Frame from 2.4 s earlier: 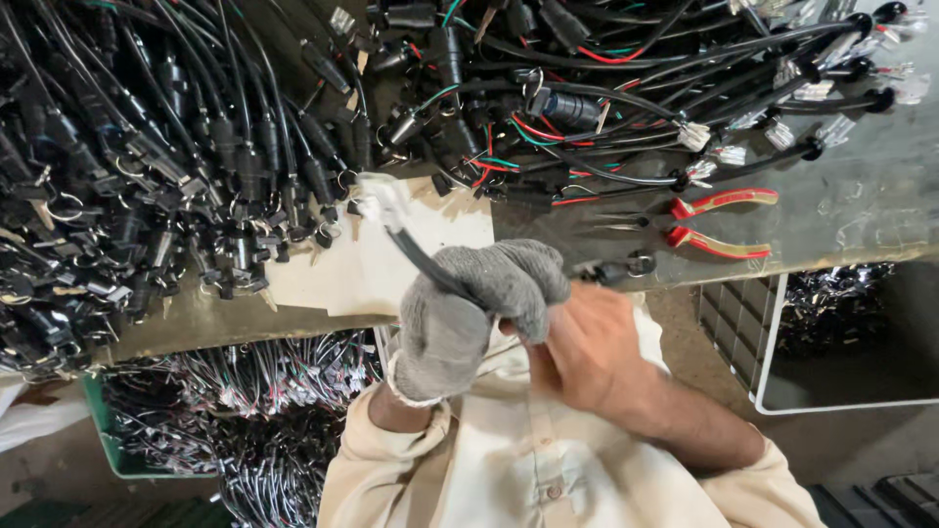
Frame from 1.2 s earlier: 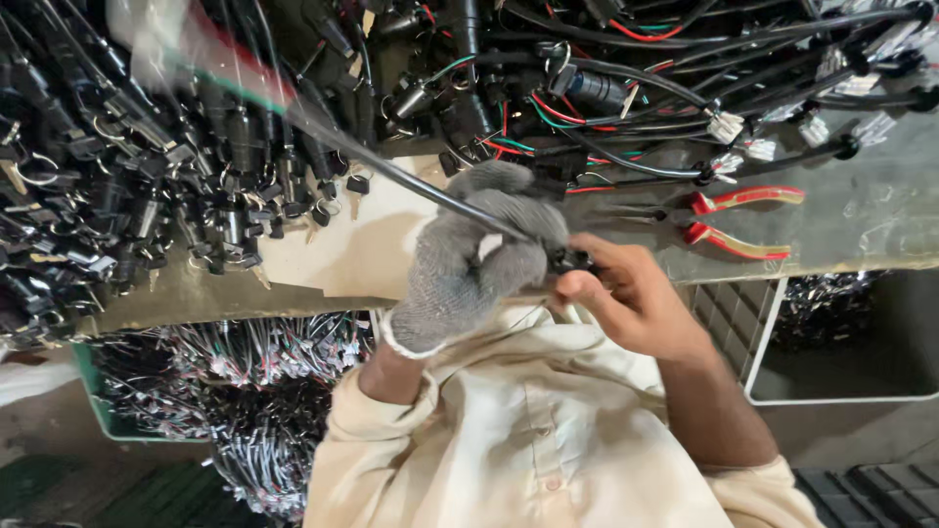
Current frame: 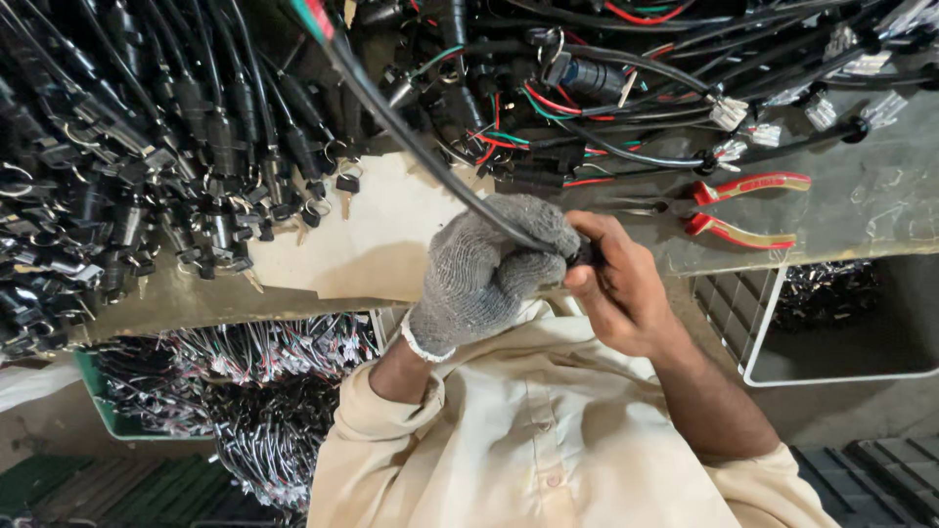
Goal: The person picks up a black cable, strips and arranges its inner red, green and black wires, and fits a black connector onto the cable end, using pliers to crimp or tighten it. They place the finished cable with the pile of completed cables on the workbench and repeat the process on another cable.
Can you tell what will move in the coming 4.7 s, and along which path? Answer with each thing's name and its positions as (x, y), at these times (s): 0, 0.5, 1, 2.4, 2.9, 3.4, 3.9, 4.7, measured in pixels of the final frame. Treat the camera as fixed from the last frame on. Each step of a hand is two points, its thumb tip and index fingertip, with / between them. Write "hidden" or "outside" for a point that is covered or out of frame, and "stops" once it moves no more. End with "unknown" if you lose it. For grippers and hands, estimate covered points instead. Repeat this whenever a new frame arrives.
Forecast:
red and yellow needle-nose pliers: (698, 210) (698, 210) (698, 210) (609, 257) (594, 260) (604, 271) (588, 259) (583, 241)
black cable with key switch: (467, 198) (498, 181) (451, 263) (681, 228) (619, 186) (623, 185) (627, 178) (555, 169)
left hand: (562, 262)/(555, 234) (572, 293)/(581, 239) (562, 338)/(573, 310) (558, 298)/(573, 227) (568, 305)/(543, 219) (528, 291)/(538, 222) (555, 298)/(544, 211) (501, 264)/(469, 193)
right hand: (568, 272)/(566, 222) (574, 271)/(551, 251) (576, 333)/(530, 293) (608, 257)/(607, 227) (577, 274)/(585, 231) (581, 276)/(611, 253) (566, 255)/(594, 243) (552, 261)/(592, 217)

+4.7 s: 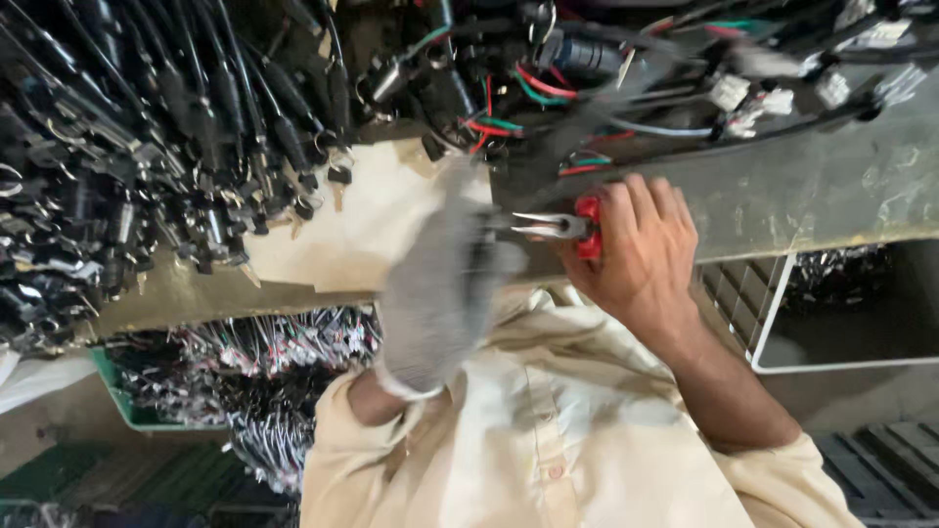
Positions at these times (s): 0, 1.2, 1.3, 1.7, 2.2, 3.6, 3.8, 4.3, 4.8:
red and yellow needle-nose pliers: (582, 227) (600, 213) stops
black cable with key switch: hidden (659, 196) (631, 242) (494, 313) (657, 405) (425, 238) (436, 214) (475, 176) (463, 230)
left hand: (497, 254)/(461, 181) (561, 297)/(585, 290) (529, 249)/(559, 239) (389, 251)/(452, 230) (630, 390)/(641, 381) (566, 272)/(540, 232) (560, 268)/(532, 211) (571, 287)/(573, 242) (553, 318)/(560, 302)
right hand: (551, 248)/(591, 203) (641, 238)/(602, 267) (597, 300)/(561, 315) (506, 345)/(507, 301) (762, 417)/(641, 309) (589, 258)/(561, 211) (577, 261)/(559, 211) (570, 263)/(551, 263) (558, 314)/(512, 257)

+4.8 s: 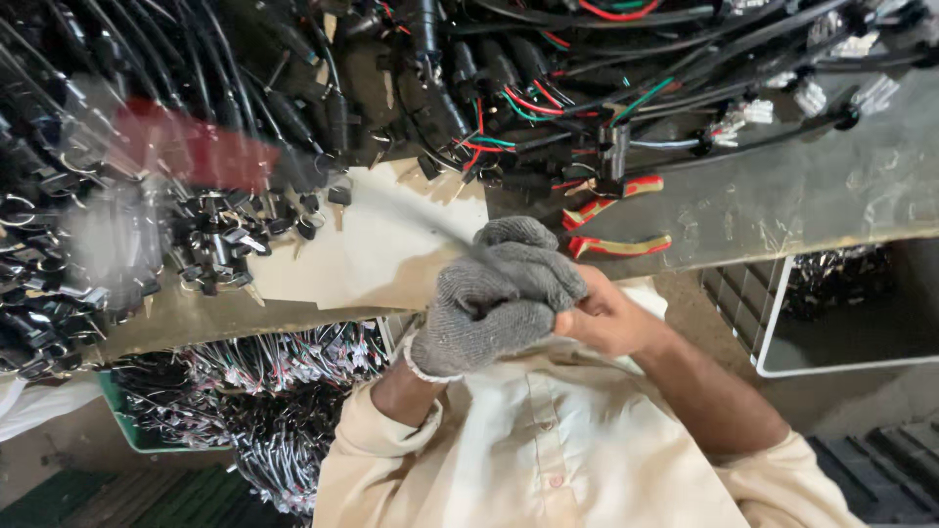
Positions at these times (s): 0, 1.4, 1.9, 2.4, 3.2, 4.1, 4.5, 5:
red and yellow needle-nose pliers: (575, 233) (580, 249) (577, 262) (576, 264) (556, 254) (511, 277) stops
black cable with key switch: (462, 246) (626, 195) (602, 186) (613, 178) (601, 157) hidden hidden hidden
black cable with key switch: hidden hidden hidden hidden hidden (650, 249) (635, 279) (481, 358)
left hand: (549, 327)/(555, 311) (539, 339)/(535, 244) (558, 309)/(517, 224) (517, 279)/(505, 218) (523, 285)/(502, 215) (599, 320)/(582, 225) (535, 299)/(556, 264) (409, 343)/(457, 337)
right hand: (555, 323)/(510, 270) (545, 247)/(585, 218) (556, 254)/(572, 229) (561, 270)/(585, 242) (546, 271)/(559, 228) (704, 245)/(699, 202) (634, 317)/(576, 331) (501, 368)/(503, 347)

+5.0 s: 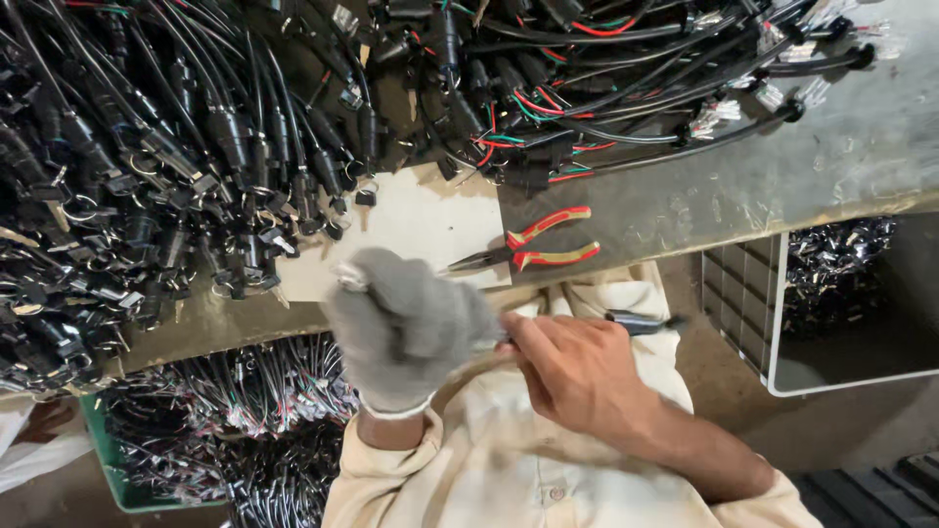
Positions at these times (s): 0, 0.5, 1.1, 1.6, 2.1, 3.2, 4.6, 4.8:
red and yellow needle-nose pliers: (516, 251) (516, 251) (516, 251) (516, 251) (516, 251) (525, 243) (583, 220) (581, 234)
black cable with key switch: (499, 337) (666, 365) (505, 173) (449, 263) (471, 184) (439, 154) (612, 169) (604, 157)
left hand: (434, 315)/(477, 314) (635, 395)/(641, 392) (503, 223)/(520, 198) (564, 264)/(531, 229) (572, 250)/(542, 196) (482, 237)/(492, 204) (556, 281)/(529, 190) (552, 270)/(523, 190)
right hand: (516, 354)/(518, 332) (809, 305)/(752, 358) (544, 263)/(534, 205) (576, 242)/(562, 204) (584, 241)/(568, 231) (510, 299)/(532, 221) (563, 239)/(577, 208) (569, 255)/(574, 219)

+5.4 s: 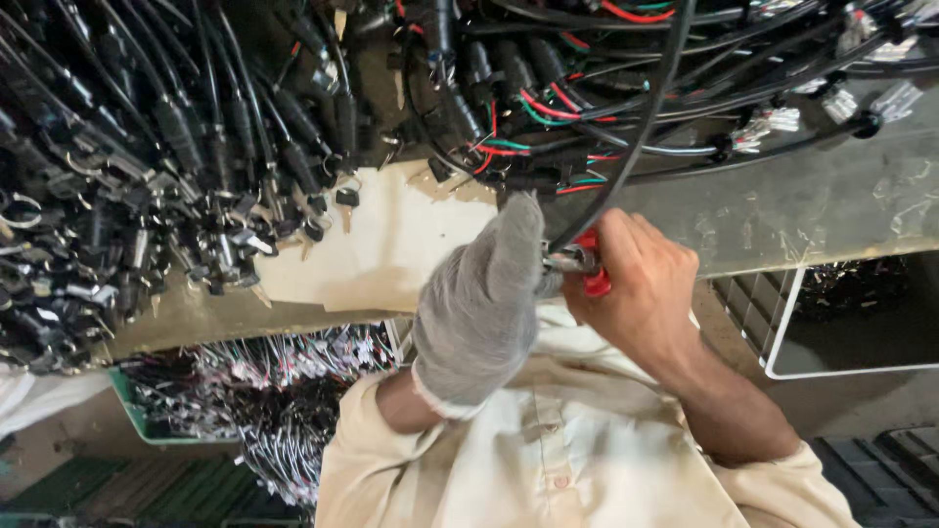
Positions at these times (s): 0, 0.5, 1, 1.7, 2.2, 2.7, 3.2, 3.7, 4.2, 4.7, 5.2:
red and yellow needle-nose pliers: (585, 261) (602, 271) (605, 205) (612, 197) stops
black cable with key switch: (619, 173) (672, 249) (231, 176) hidden hidden hidden hidden hidden hidden hidden hidden
black cable with key switch: hidden hidden hidden (695, 176) (622, 220) (506, 342) (664, 410) (585, 281) (463, 256) (447, 265) (462, 242)
left hand: (538, 280)/(512, 210) (566, 342)/(572, 241) (281, 213)/(181, 150) (540, 209)/(459, 109) (593, 322)/(608, 316) (397, 267)/(416, 219) (669, 386)/(662, 332) (558, 293)/(604, 282) (552, 263)/(536, 229) (574, 275)/(558, 246) (537, 248)/(521, 204)
right hand: (558, 270)/(590, 240) (539, 259)/(578, 242) (555, 236)/(621, 162) (785, 210)/(768, 192) (678, 243)/(628, 240) (536, 363)/(540, 334) (776, 439)/(725, 401) (880, 133)/(807, 128) (567, 263)/(584, 203) (581, 264)/(576, 218) (568, 264)/(557, 224)

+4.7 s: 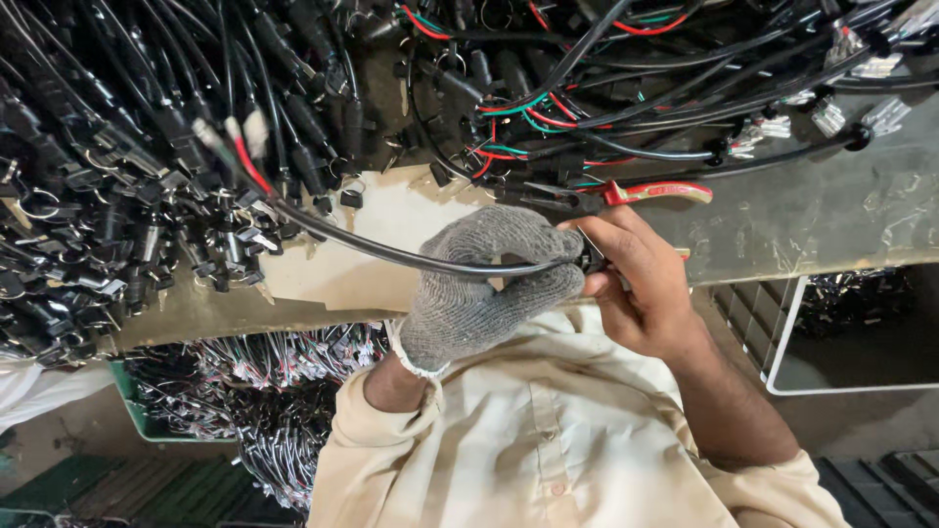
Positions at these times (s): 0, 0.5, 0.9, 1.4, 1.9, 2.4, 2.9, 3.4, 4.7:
red and yellow needle-nose pliers: (609, 202) (609, 202) (609, 202) (609, 202) (610, 215) (633, 265) (604, 262) (605, 257) (625, 276)
black cable with key switch: (448, 267) (463, 245) (468, 219) (455, 256) (530, 164) (661, 218) (646, 215) (620, 192) (659, 243)
left hand: (571, 280)/(556, 251) (536, 253)/(520, 209) (563, 289)/(576, 234) (562, 330)/(569, 306) (534, 262)/(540, 221) (556, 301)/(579, 242) (542, 310)/(545, 242) (564, 319)/(554, 219) (575, 342)/(589, 250)
right hand: (579, 270)/(575, 225) (566, 269)/(556, 231) (555, 284)/(530, 264) (570, 333)/(524, 268) (580, 252)/(638, 189) (609, 271)/(612, 221) (563, 263)/(600, 233) (572, 257)/(598, 228) (586, 273)/(607, 240)

